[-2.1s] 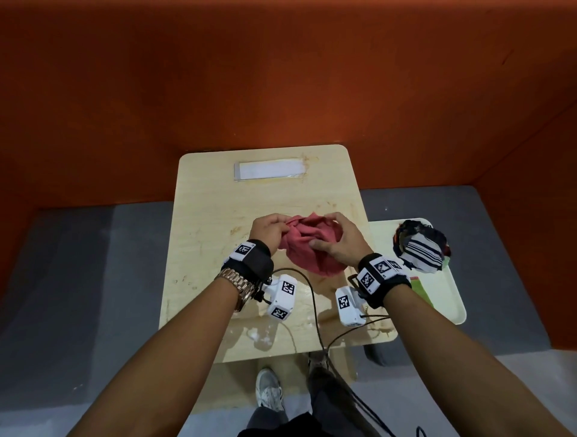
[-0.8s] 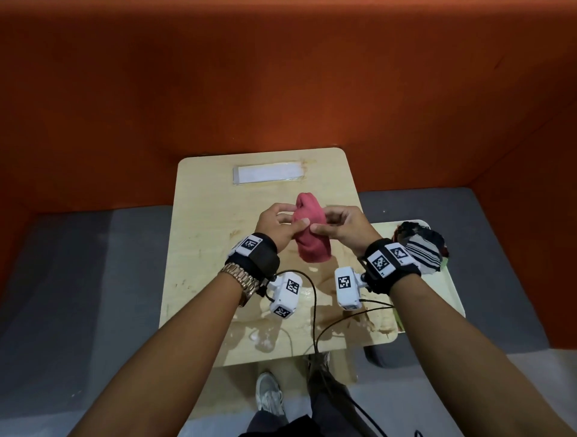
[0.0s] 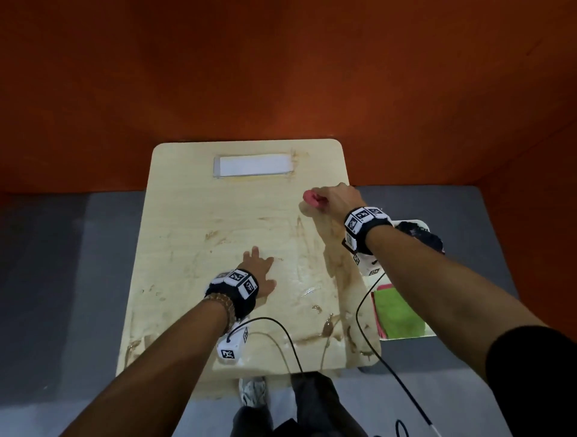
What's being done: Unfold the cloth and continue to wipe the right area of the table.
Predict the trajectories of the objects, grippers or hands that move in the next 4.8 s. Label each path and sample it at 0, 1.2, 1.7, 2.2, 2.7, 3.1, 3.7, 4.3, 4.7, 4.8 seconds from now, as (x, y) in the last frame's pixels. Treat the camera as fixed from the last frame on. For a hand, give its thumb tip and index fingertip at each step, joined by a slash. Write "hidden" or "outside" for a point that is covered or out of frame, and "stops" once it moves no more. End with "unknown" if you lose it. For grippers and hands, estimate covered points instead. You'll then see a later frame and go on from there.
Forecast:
pink-red cloth: (314, 198) (326, 228) (329, 243) (327, 292) (298, 209) (294, 261) (283, 210) (295, 298) (288, 216) (287, 211)
left hand: (273, 281)/(270, 255) (269, 291)/(267, 258) (273, 292)/(267, 259) (270, 297)/(268, 257) (273, 293)/(267, 258) (270, 295)/(269, 258) (268, 295)/(268, 259) (257, 297)/(269, 259) stops
right hand: (323, 202)/(315, 198) (331, 234)/(324, 226) (334, 241)/(333, 243) (330, 291)/(338, 294) (303, 208)/(309, 211) (307, 261)/(308, 264) (289, 211)/(292, 216) (303, 298)/(302, 297) (294, 223)/(294, 222) (292, 218)/(297, 220)

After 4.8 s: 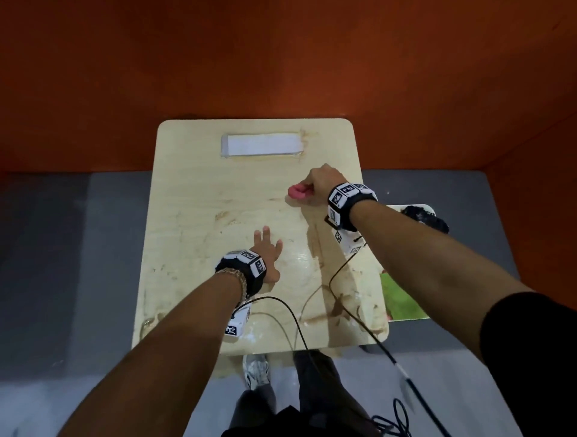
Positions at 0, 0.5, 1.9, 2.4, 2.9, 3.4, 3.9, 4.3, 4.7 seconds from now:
pink-red cloth: (299, 191) (305, 268) (306, 280) (289, 208) (300, 285) (281, 194) (279, 256) (283, 218) (282, 221)
left hand: (271, 274)/(278, 240) (269, 278)/(278, 241) (261, 278)/(262, 242) (254, 278)/(253, 240) (246, 271)/(251, 239) (240, 285)/(239, 246) (236, 287)/(239, 246) (232, 283)/(238, 245) (231, 290)/(239, 248)
right hand: (304, 198)/(308, 200) (312, 271)/(318, 275) (311, 279)/(319, 279) (289, 211)/(296, 214) (310, 291)/(307, 294) (284, 199)/(283, 195) (298, 263)/(288, 266) (293, 228)/(288, 224) (295, 224)/(295, 227)

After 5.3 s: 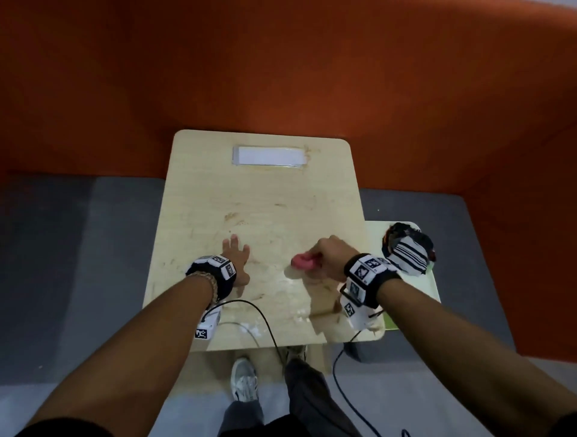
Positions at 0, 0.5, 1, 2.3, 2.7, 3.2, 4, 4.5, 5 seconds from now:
pink-red cloth: (304, 261) (272, 233) (273, 231) (299, 198) (237, 209) (267, 193) (215, 224) (245, 198) (224, 204)
left hand: (240, 280)/(244, 245) (235, 283)/(246, 246) (236, 268)/(241, 239) (216, 289)/(224, 251) (217, 287)/(224, 251) (217, 288)/(223, 252) (182, 282)/(194, 247) stops
right hand: (315, 270)/(312, 269) (285, 235)/(282, 238) (282, 237)/(274, 233) (307, 205)/(307, 205) (246, 212)/(246, 211) (275, 200)/(272, 205) (226, 229)/(223, 233) (255, 202)/(256, 208) (234, 206)/(235, 209)

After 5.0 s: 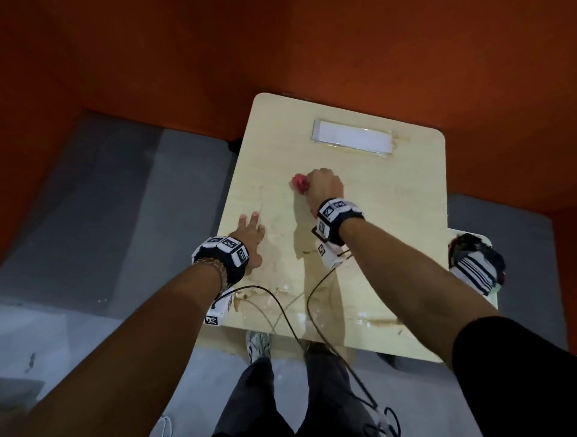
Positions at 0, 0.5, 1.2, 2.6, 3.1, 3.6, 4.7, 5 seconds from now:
pink-red cloth: (301, 184) (291, 203) (257, 231) (258, 234) (251, 177) (269, 217) (281, 173) (322, 164)
left hand: (249, 259)/(261, 225) (249, 259)/(262, 224) (251, 266)/(254, 257) (230, 261)/(237, 224) (233, 268)/(241, 232) (235, 268)/(241, 233) (251, 241)/(267, 203) (253, 243)/(279, 215)
right hand: (311, 187)/(311, 191) (305, 212)/(303, 214) (272, 231)/(272, 231) (274, 237)/(278, 239) (255, 179)/(267, 179) (276, 227)/(279, 231) (290, 182)/(290, 182) (328, 167)/(325, 170)

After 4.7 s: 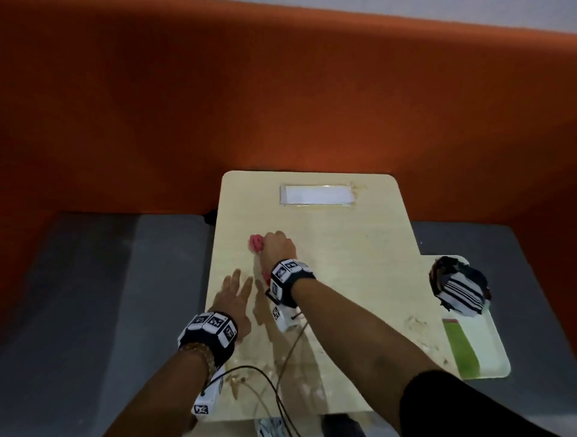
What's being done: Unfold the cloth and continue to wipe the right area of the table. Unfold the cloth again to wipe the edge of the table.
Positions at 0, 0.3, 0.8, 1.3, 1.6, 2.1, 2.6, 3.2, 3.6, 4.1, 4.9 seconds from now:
pink-red cloth: (258, 243) (294, 226) (381, 233) (279, 231) (283, 261) (307, 274) (312, 277) (313, 272) (315, 270) (329, 255) (333, 259)
left hand: (240, 317)/(249, 274) (243, 318)/(264, 283) (253, 322)/(266, 284) (258, 323)/(268, 285) (257, 325)/(268, 284) (287, 271)/(275, 250) (279, 259)/(278, 268) (304, 276)/(306, 262) (288, 254)/(297, 256) (274, 250)/(279, 246) (328, 256)/(329, 254)
right hand: (268, 250)/(268, 249) (301, 229)/(298, 231) (387, 241)/(391, 239) (288, 232)/(284, 235) (287, 259)/(284, 253) (312, 265)/(319, 265) (322, 258)/(332, 263) (317, 278)/(314, 260) (345, 233)/(340, 236) (352, 214)/(343, 225) (333, 262)/(323, 255)

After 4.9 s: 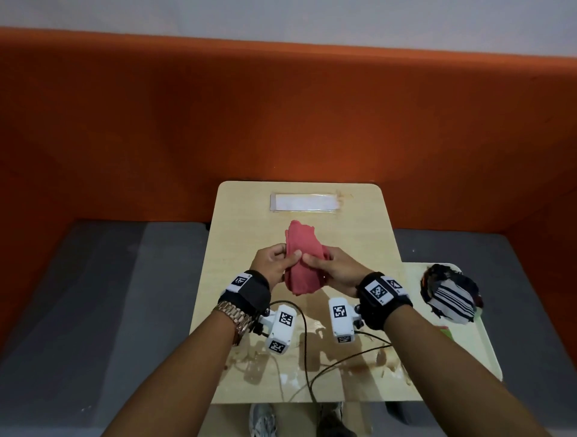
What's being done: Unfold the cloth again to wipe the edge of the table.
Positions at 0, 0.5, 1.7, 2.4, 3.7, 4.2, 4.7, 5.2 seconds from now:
pink-red cloth: (304, 256) (378, 231) (310, 236) (317, 235) (210, 290) (220, 368) (311, 278) (297, 311)
left hand: (300, 254)/(301, 252) (244, 291)/(234, 268) (224, 291)/(220, 271) (193, 291)/(198, 267) (164, 330)/(183, 299) (199, 326)/(212, 304) (242, 328)/(238, 302) (222, 336)/(240, 304)
right hand: (301, 258)/(297, 253) (371, 237)/(385, 240) (309, 247)/(301, 248) (309, 245)/(310, 235) (209, 296)/(213, 293) (218, 392)/(210, 374) (312, 291)/(309, 279) (305, 317)/(303, 311)

